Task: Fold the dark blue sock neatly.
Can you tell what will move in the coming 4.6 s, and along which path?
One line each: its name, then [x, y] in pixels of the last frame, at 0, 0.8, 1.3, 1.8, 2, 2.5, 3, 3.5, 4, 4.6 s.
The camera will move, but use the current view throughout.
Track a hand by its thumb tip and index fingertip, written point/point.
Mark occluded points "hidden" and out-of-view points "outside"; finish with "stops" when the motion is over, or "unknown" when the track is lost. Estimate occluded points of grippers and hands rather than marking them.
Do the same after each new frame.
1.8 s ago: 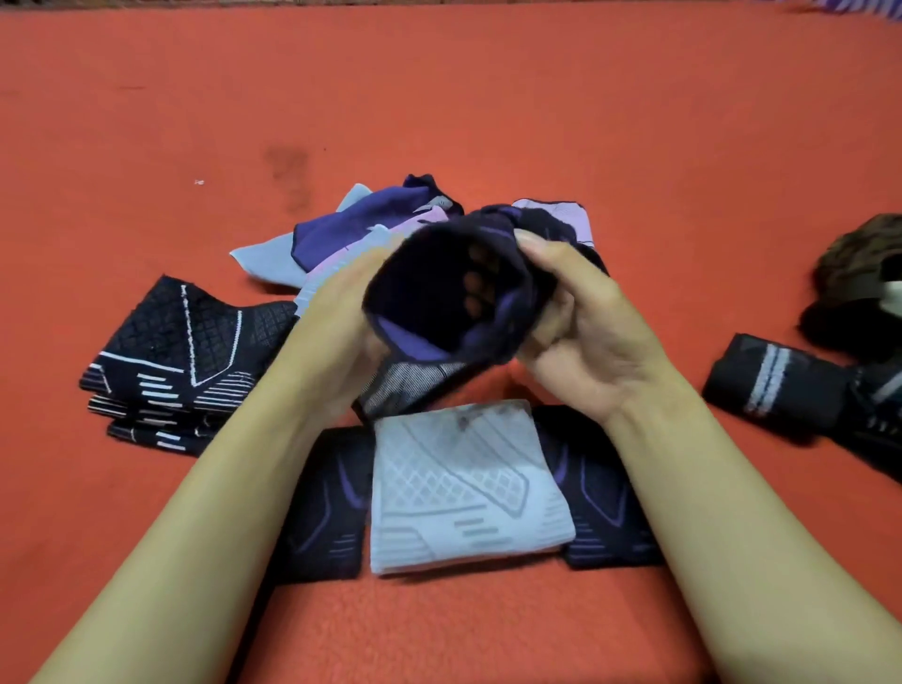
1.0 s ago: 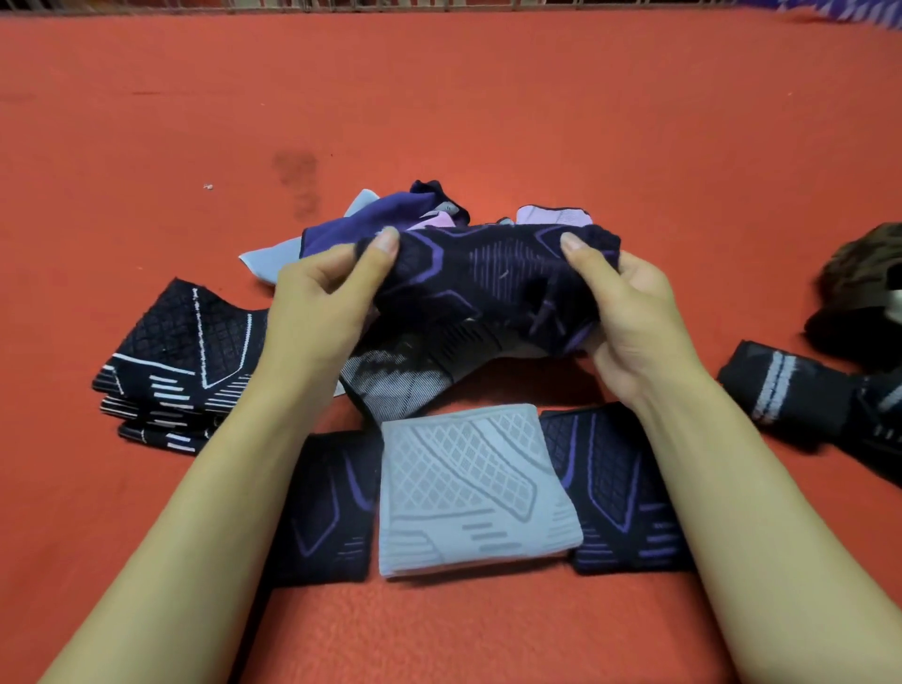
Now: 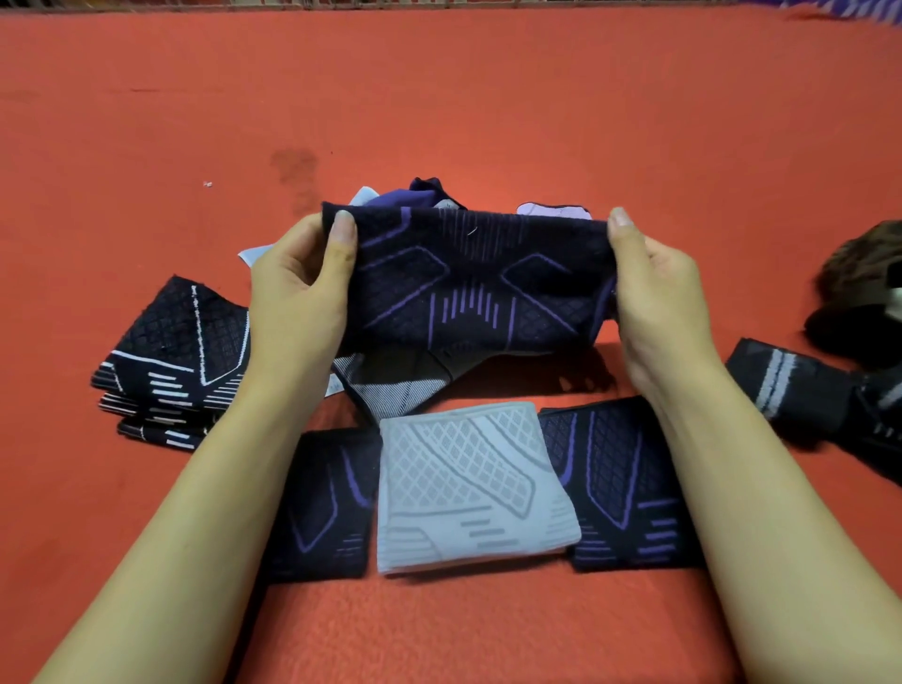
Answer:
dark blue sock with purple pattern: [472, 279] [462, 282] [453, 298] [462, 316] [462, 311] [446, 312] [450, 290] [507, 318] [535, 338] [619, 433]
left hand: [346, 218]/[375, 221] [359, 259]/[351, 227] [355, 267]/[349, 244] [395, 286]/[422, 257] [389, 270]/[423, 255] [433, 259]/[482, 267] [471, 288]/[496, 268] [473, 301]/[504, 291] [474, 307]/[498, 331] [543, 375]/[530, 392]
right hand: [615, 212]/[570, 257] [579, 261]/[576, 227] [558, 326]/[544, 293] [548, 296]/[532, 296] [543, 267]/[524, 264] [456, 290]/[458, 254] [484, 296]/[455, 266] [527, 254]/[545, 268] [551, 277]/[547, 278] [616, 356]/[612, 398]

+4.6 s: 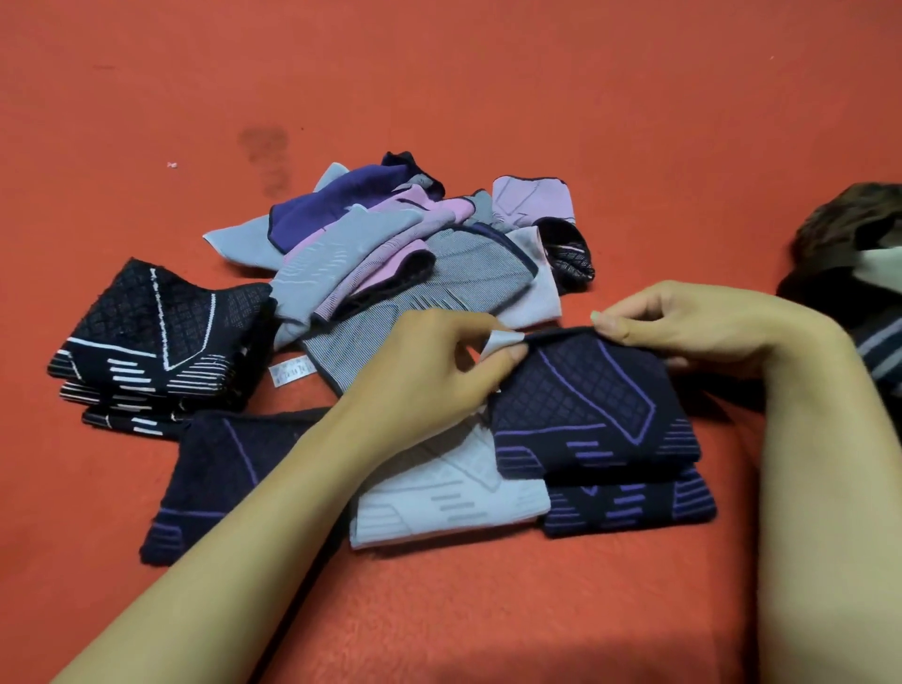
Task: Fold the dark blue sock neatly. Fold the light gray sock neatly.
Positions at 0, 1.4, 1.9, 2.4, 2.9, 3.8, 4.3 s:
dark blue sock with purple pattern: [589, 402] [578, 447] stops
light gray sock: [335, 261] [341, 241] [346, 237] [392, 247] [448, 260] [449, 278] [448, 267]
left hand: [514, 347]/[502, 365] [340, 294]/[326, 308] [310, 285]/[327, 271] unknown
right hand: [584, 325]/[584, 368] [493, 324]/[500, 341] [494, 319]/[495, 336] [486, 246]/[462, 248] [507, 241]/[497, 230] [478, 254]/[471, 257] [477, 243]/[447, 237]

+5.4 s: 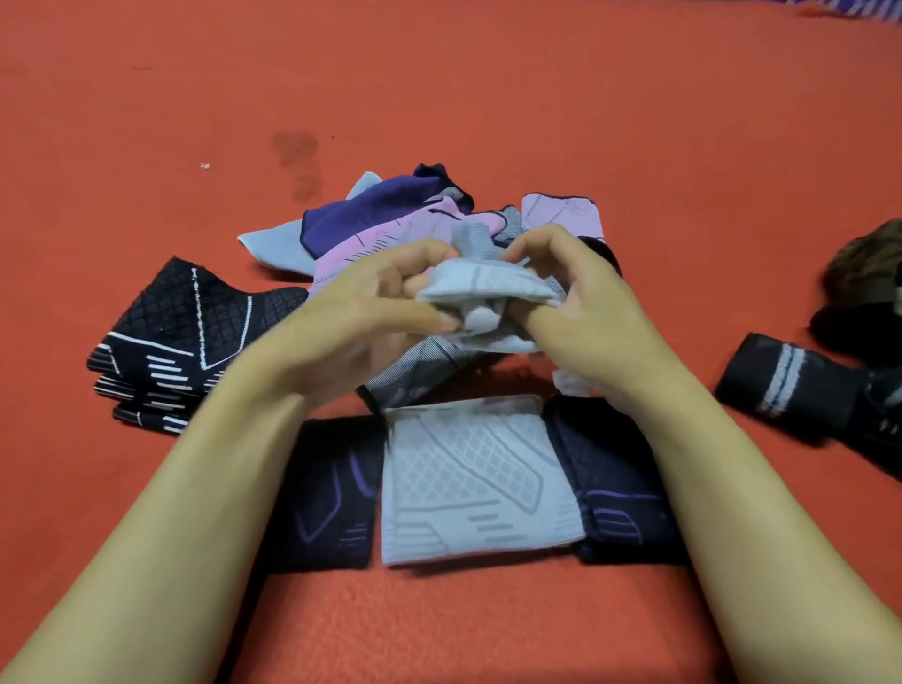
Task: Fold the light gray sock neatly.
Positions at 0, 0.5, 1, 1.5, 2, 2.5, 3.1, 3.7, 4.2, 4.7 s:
light gray sock: [486, 289] [486, 308] [517, 278] [498, 298] [476, 269] [467, 277] [491, 264] [484, 289] [483, 294] [479, 267]
left hand: [456, 330]/[461, 294] [476, 252]/[474, 285] [451, 257]/[459, 251] [478, 289]/[461, 287] [370, 211]/[392, 253] [338, 215]/[346, 223] [396, 248]/[403, 222] [392, 263]/[401, 230] [420, 275]/[400, 244] [403, 263]/[408, 282]
right hand: [506, 297]/[502, 265] [506, 351]/[448, 311] [531, 247]/[485, 248] [497, 281]/[479, 285] [601, 228]/[599, 218] [580, 241]/[566, 210] [587, 261]/[580, 210] [544, 295]/[579, 247] [577, 251]/[576, 301] [549, 284]/[555, 237]

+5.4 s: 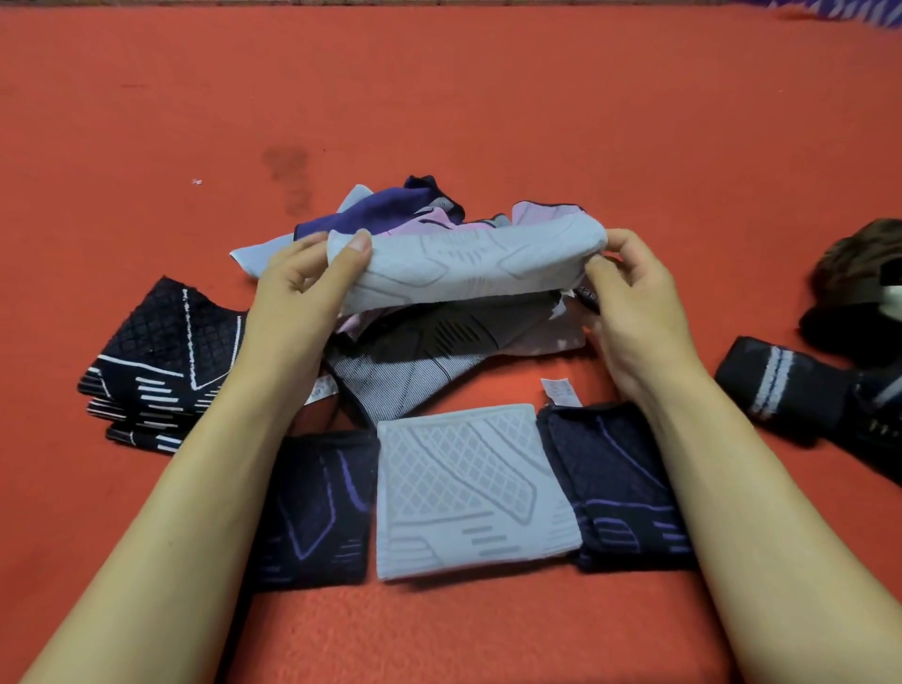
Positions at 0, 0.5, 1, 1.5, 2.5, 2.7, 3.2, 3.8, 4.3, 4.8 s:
light gray sock: [465, 264] [450, 270] [461, 279] [450, 332] [480, 323] [478, 321] [477, 338] [466, 353] [446, 330] [482, 406]
left hand: [368, 226]/[388, 251] [369, 249]/[386, 244] [377, 246]/[394, 280] [385, 274]/[352, 284] [427, 294]/[447, 257] [411, 319]/[458, 309] [422, 310]/[448, 259] [423, 295]/[426, 294] [404, 282]/[401, 250] [389, 431]/[414, 406]
right hand: [586, 263]/[570, 247] [565, 264]/[564, 228] [603, 228]/[590, 207] [527, 279]/[535, 257] [509, 305]/[488, 274] [516, 300]/[496, 290] [518, 301]/[505, 288] [487, 302]/[484, 285] [489, 346]/[466, 327] [527, 392]/[484, 380]

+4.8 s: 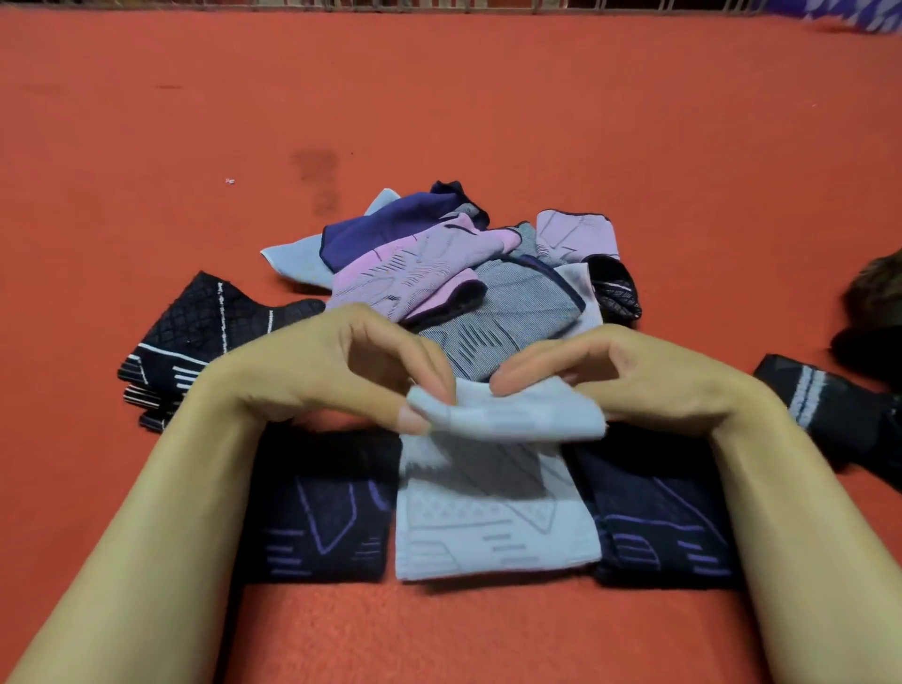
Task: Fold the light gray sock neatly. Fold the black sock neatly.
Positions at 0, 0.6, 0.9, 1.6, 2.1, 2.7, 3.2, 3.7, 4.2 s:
light gray sock: [505, 412] [495, 482] stops
black sock with pink pattern and lilac lining: [419, 271] [419, 271] [424, 258] [474, 286] [476, 279] [473, 277] [498, 308] [498, 299] [492, 320]
left hand: [413, 433]/[440, 409] [432, 320]/[436, 344] [430, 336]/[404, 297] [462, 283]/[478, 285] [502, 324]/[479, 306] [500, 339]/[495, 314] [458, 305]/[487, 296] [486, 335]/[459, 303] [500, 345]/[492, 318]
right hand: [549, 401]/[506, 387] [521, 356]/[495, 358] [542, 341]/[510, 341] [474, 342]/[500, 280] [495, 306]/[491, 346] [489, 326]/[505, 292] [528, 303]/[519, 264] [539, 326]/[519, 275] [505, 331]/[511, 279]

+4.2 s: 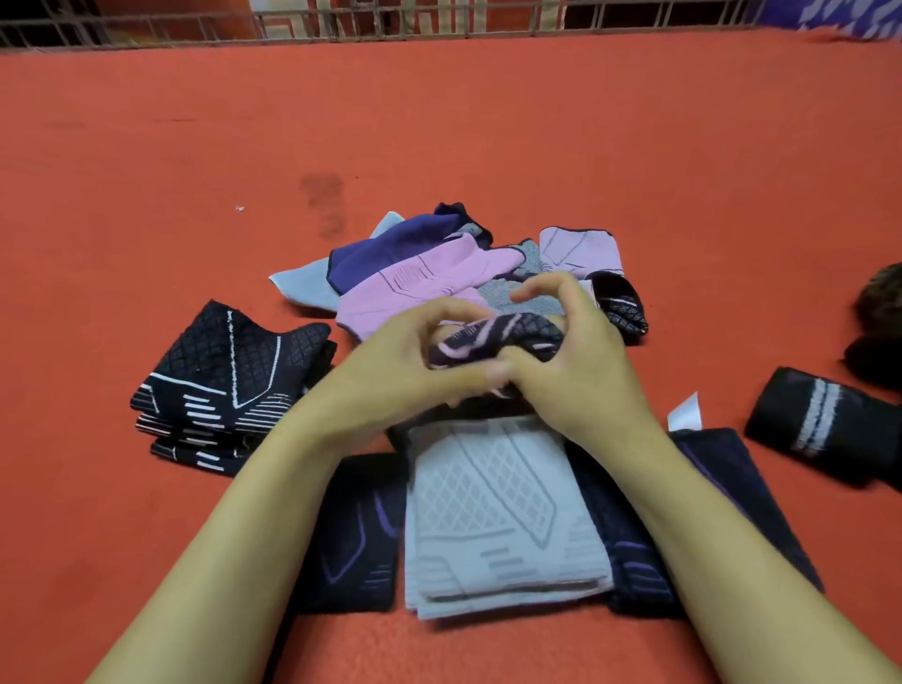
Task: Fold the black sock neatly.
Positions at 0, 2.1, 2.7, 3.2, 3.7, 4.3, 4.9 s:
black sock with pink pattern and lilac lining: [496, 343] [493, 323] [493, 314] [514, 329] [502, 344] [505, 357] [525, 352]
left hand: [506, 366]/[497, 338] [465, 306]/[494, 287] [375, 264]/[377, 270] [370, 297]/[375, 263] [357, 313]/[400, 291] [419, 317]/[381, 301] [381, 308]/[418, 280]
right hand: [511, 351]/[514, 299] [522, 292]/[526, 268] [581, 292]/[572, 276] [598, 282]/[567, 280] [589, 308]/[572, 279] [594, 338]/[581, 318] [616, 315]/[619, 300]

